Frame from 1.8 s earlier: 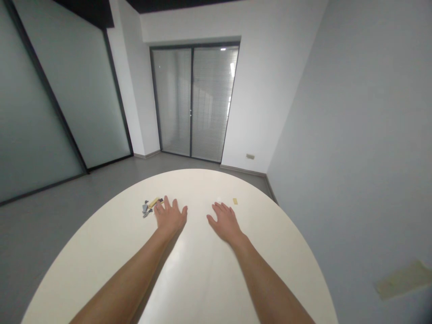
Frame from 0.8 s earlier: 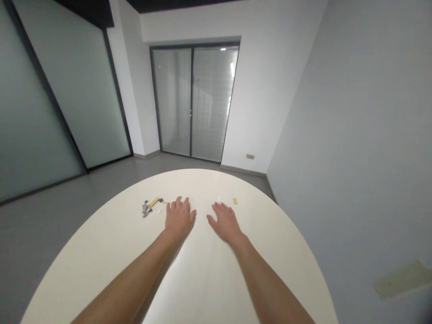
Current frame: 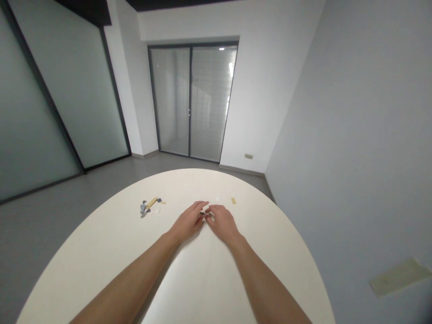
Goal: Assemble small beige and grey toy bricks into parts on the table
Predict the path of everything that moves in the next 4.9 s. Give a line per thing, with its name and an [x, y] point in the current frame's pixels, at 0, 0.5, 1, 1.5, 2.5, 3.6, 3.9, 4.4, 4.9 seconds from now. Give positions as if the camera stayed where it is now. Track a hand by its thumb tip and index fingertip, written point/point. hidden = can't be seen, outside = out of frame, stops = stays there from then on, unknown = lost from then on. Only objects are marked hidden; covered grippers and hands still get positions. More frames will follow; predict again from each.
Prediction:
left hand: [201, 217]/[210, 204] [199, 216]/[203, 206] [201, 213]/[202, 212] [202, 213]/[203, 213] [200, 213]/[201, 213] [200, 214]/[202, 208] stops
right hand: [208, 215]/[206, 213] [207, 214]/[205, 214] [206, 213]/[204, 212] [206, 214]/[205, 212] [207, 213]/[204, 207] [205, 215]/[203, 203] [206, 216]/[202, 208] stops

